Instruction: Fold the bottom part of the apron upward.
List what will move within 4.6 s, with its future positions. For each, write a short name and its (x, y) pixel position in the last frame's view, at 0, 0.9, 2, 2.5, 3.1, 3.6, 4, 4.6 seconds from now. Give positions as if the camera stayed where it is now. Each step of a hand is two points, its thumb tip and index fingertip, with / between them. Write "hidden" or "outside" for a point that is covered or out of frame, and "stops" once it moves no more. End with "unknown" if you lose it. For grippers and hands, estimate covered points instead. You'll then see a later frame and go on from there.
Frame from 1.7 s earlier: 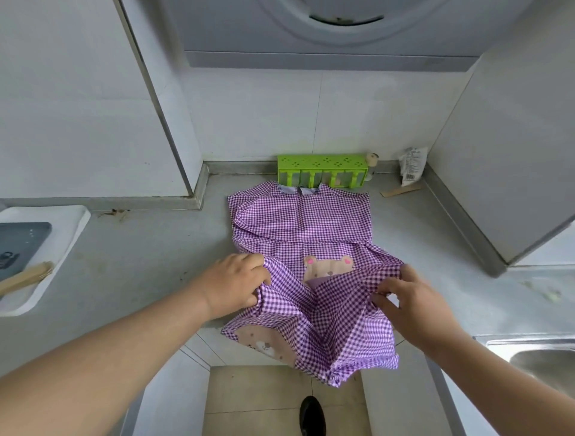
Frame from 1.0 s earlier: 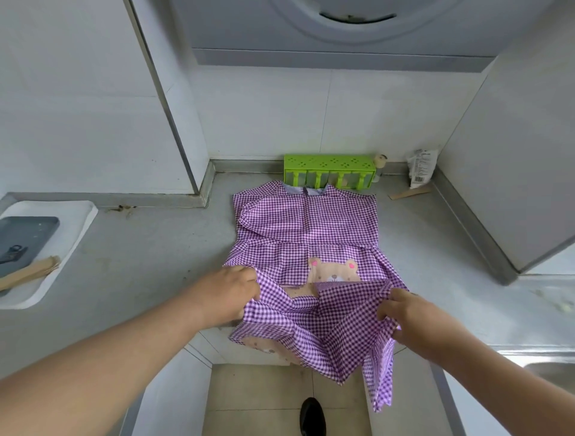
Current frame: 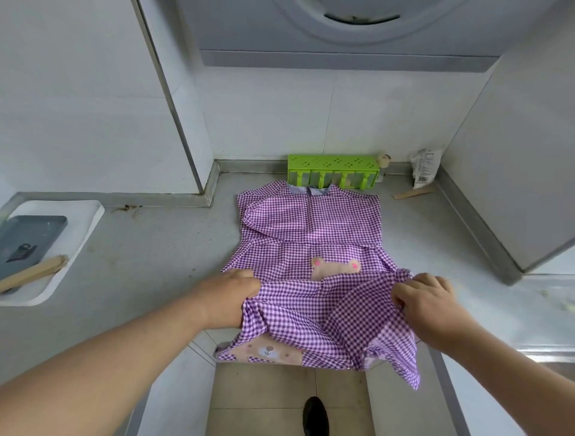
purple checkered apron: (316, 279) (322, 267) (310, 279) (314, 248) (313, 234) (310, 237) (309, 241) (309, 241)
left hand: (259, 313)/(250, 304) (247, 285)/(249, 286) (262, 270)/(263, 285) unknown
right hand: (407, 297)/(398, 307) (418, 269)/(413, 280) (402, 288)/(389, 287) (397, 199)/(393, 203) (379, 175)/(376, 182) (336, 228)/(334, 216) (328, 249)/(333, 226) (319, 282)/(317, 253)

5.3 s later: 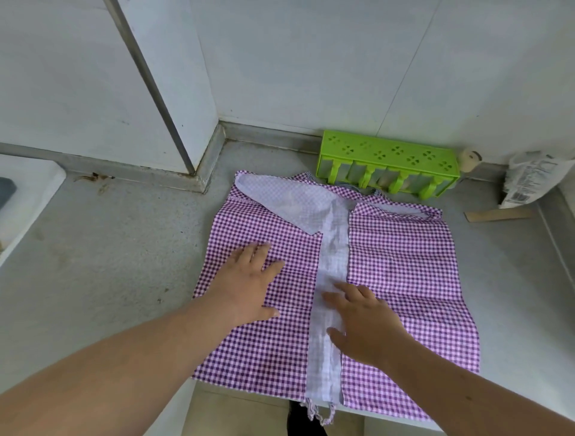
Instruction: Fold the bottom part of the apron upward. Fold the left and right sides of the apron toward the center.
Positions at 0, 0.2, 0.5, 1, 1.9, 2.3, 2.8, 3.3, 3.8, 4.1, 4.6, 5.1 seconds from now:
purple checkered apron: (332, 288) (331, 287) (332, 286) (331, 282) (330, 300) (331, 308) (329, 346) (340, 330) (339, 290) (335, 282) (333, 284) (331, 285)
left hand: (280, 309)/(282, 255) (285, 318)/(283, 253) (291, 310)/(281, 254) (287, 296)/(279, 255) (271, 393)/(277, 331) (228, 377)/(267, 347) (227, 395)/(219, 391) (237, 275)/(233, 274) (262, 214)/(252, 221) (266, 210)/(263, 210) (278, 221)/(269, 226) (306, 264)/(321, 240)
right hand: (327, 325)/(323, 287) (309, 289)/(296, 264) (291, 254)/(289, 226) (286, 261)/(270, 238) (356, 413)/(364, 363) (379, 419)/(364, 379) (395, 430)/(397, 421) (422, 309)/(419, 305) (396, 242)/(391, 246) (388, 238)/(383, 240) (383, 237)/(379, 241) (378, 243)/(375, 233)

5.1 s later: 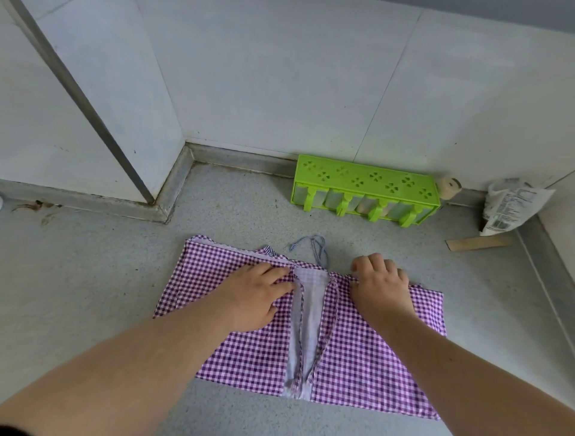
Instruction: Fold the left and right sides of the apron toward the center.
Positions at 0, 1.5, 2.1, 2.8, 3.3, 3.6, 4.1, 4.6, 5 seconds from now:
left hand: (279, 305)/(296, 276) (333, 323)/(348, 287) (329, 356)/(338, 280) (270, 315)/(264, 270) (191, 325)/(166, 307) (170, 328)/(160, 339) (191, 323)/(204, 318) (202, 356)/(213, 326) (192, 332)/(191, 340)
right hand: (357, 279)/(353, 268) (401, 300)/(400, 287) (383, 360)/(386, 322) (331, 347)/(336, 302) (272, 361)/(282, 307) stops

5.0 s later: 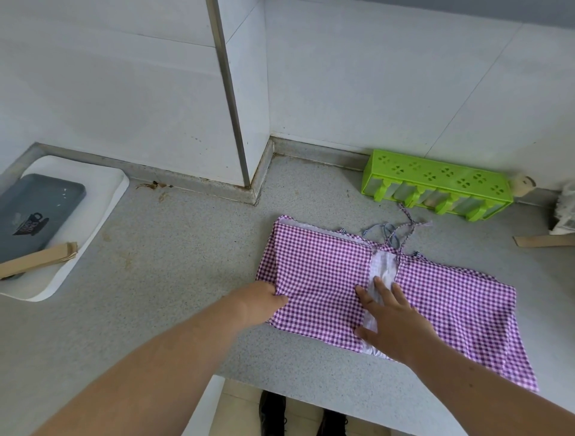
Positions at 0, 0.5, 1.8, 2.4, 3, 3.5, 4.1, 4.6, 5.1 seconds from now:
purple checkered apron: (382, 299) (382, 299) (372, 292) (403, 314) (399, 313) stops
left hand: (288, 293)/(282, 301) (285, 282)/(246, 280) (344, 251)/(351, 219) (390, 333)/(384, 301) (375, 347)/(380, 285) (379, 348)/(380, 286) (376, 347)/(380, 286) (375, 350)/(376, 286) (375, 353)/(375, 286)
right hand: (354, 327)/(359, 282) (354, 326)/(362, 279) (406, 339)/(408, 305) (440, 339)/(456, 336) (405, 347)/(411, 312) (420, 283)/(427, 284) (429, 280)/(432, 287) (388, 304)/(389, 274) (411, 291)/(423, 262)

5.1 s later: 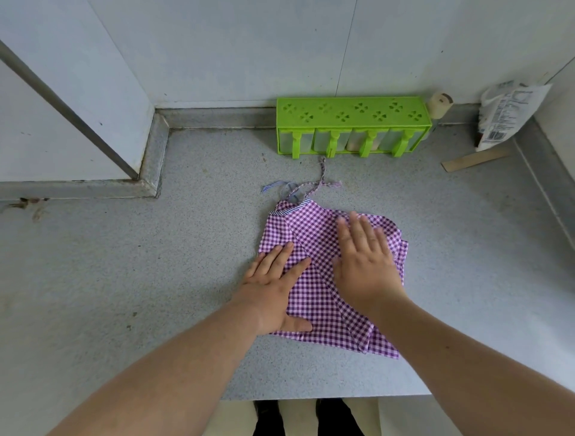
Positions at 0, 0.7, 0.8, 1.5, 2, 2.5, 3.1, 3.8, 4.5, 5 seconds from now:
purple checkered apron: (330, 277) (329, 277) (330, 277) (330, 274) (318, 275) (313, 273) stops
left hand: (313, 326)/(305, 254) (287, 338)/(288, 261) (281, 337)/(282, 264) (255, 306)/(277, 270) (261, 271)/(259, 279) (254, 265)/(256, 273) (303, 275)/(298, 235) (284, 259)/(292, 239) (240, 236)/(254, 212) (252, 232)/(250, 224)
right hand: (338, 251)/(346, 216) (333, 275)/(351, 235) (335, 275)/(351, 235) (342, 338)/(337, 296) (365, 311)/(361, 281) (346, 247)/(355, 241) (334, 242)/(335, 222) (324, 250)/(306, 236) (303, 254)/(309, 224) (302, 257)/(310, 227)

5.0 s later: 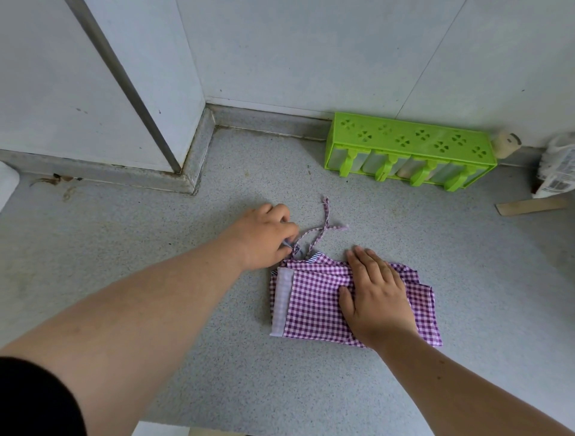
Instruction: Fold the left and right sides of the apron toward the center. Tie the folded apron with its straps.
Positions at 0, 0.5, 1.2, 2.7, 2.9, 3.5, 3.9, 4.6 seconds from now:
left hand: (291, 248)/(289, 239) (244, 236)/(229, 236) (287, 265)/(294, 249) (309, 295)/(318, 263) (307, 297)/(314, 274) (306, 295)/(313, 274) (305, 294)/(311, 273) (305, 285)/(313, 273)
right hand: (343, 284)/(353, 252) (345, 285)/(353, 251) (344, 284)/(352, 251) (347, 285)/(341, 260) (340, 286)/(333, 259) (326, 258)/(312, 240) (341, 248)/(335, 246) (334, 320)/(337, 279)

